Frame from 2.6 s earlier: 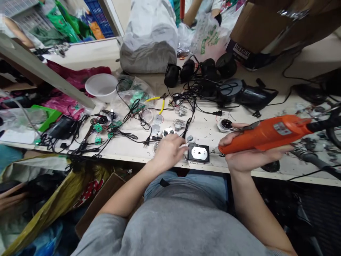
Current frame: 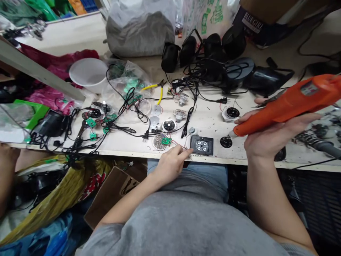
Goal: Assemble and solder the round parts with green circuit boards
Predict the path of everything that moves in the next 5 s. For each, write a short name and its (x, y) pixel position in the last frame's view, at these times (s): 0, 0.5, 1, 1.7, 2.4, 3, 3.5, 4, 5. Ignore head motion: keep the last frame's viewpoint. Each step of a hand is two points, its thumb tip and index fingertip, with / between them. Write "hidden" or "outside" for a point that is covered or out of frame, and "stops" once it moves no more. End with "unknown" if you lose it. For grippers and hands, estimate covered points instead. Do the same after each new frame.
orange electric screwdriver: (288, 105) (294, 113) (310, 125) (316, 121) (315, 85) (315, 61) stops
round silver and white LED plate: hidden (205, 139) (204, 146) (206, 143) (204, 150) (201, 145) (204, 140) (200, 140) (202, 140)
left hand: (183, 156)/(192, 150) (201, 144)/(202, 140) (202, 154)/(206, 142) (204, 147)/(207, 145) (196, 156)/(203, 136) (192, 147)/(189, 142) (194, 149)/(194, 147) (192, 147)/(190, 149) (200, 150)/(199, 145)
right hand: outside/(263, 100) outside/(251, 113) outside/(252, 120) outside/(247, 115) unknown

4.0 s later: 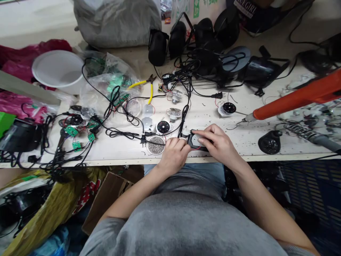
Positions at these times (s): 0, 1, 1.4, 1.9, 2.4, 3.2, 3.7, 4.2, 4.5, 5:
small silver motor with wires: hidden hidden hidden hidden hidden hidden hidden hidden (173, 35) (216, 124)
left hand: (190, 149)/(187, 151) (198, 151)/(197, 146) (197, 152)/(199, 149) (197, 153)/(195, 149) (201, 152)/(200, 150) (200, 151)/(199, 150) (198, 152)/(197, 151) (197, 152)/(195, 152) (196, 152)/(195, 150) (200, 150)/(200, 148)
right hand: (200, 137)/(192, 131) (201, 139)/(199, 137) (202, 141)/(198, 140) (202, 145)/(199, 137) (203, 145)/(197, 138) (207, 142)/(196, 138) (168, 76)/(170, 79) unknown

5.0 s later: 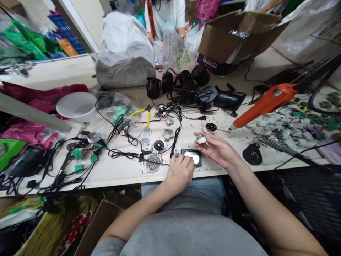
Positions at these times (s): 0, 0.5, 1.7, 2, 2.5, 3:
small silver motor with wires: (201, 140) (195, 151) (194, 155) stops
left hand: (193, 165)/(193, 163) (192, 166)/(194, 160) (189, 171)/(193, 166) (186, 170)/(189, 166) (154, 163)/(153, 164) (151, 160)/(152, 165)
right hand: (203, 135)/(197, 135) (194, 154)/(194, 147) (190, 159)/(190, 158) (193, 159)/(190, 158) (193, 159)/(189, 157) (237, 118)/(265, 110)

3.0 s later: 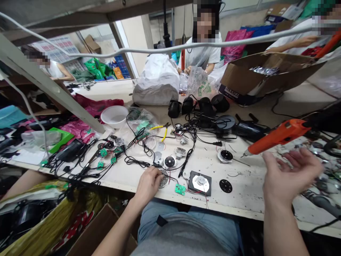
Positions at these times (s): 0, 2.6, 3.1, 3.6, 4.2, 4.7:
orange electric screwdriver: (277, 137) (288, 203) (269, 170) (268, 172) (249, 173) (240, 167)
left hand: (160, 174)/(160, 179) (202, 193)/(199, 198) (202, 185)/(199, 191) stops
right hand: (255, 151)/(291, 149) (246, 184)/(240, 190) (256, 185)/(229, 156) (277, 187)/(225, 156) (264, 187)/(219, 166) (258, 183)/(212, 162)

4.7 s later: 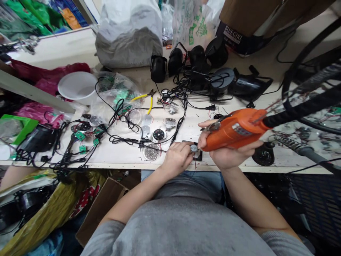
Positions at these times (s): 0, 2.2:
orange electric screwdriver: (234, 131) (237, 155)
left hand: (193, 153)/(191, 156) (187, 156)/(189, 158)
right hand: (261, 149)/(203, 130) (235, 153)/(212, 138)

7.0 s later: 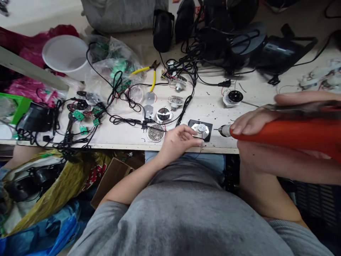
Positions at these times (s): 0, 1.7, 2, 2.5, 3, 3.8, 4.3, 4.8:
orange electric screwdriver: (293, 134) (290, 131) (283, 112) (261, 88) (226, 93) (279, 101) (264, 94) (301, 63)
round silver and white LED plate: (200, 130) (200, 130) (200, 130) (200, 130) (200, 130) (200, 130) (203, 125) (188, 121)
small silver motor with wires: (201, 128) (201, 128) (201, 128) (201, 128) (201, 128) (201, 128) (199, 120) hidden
left hand: (206, 142)/(198, 137) (196, 136)/(205, 124) (192, 132)/(203, 121) (201, 134)/(197, 119) (200, 134)/(195, 124) (201, 133)/(207, 123) (205, 128)/(205, 119) (184, 125)/(188, 112)
right hand: (306, 136)/(274, 103) (261, 87)/(222, 109) unknown

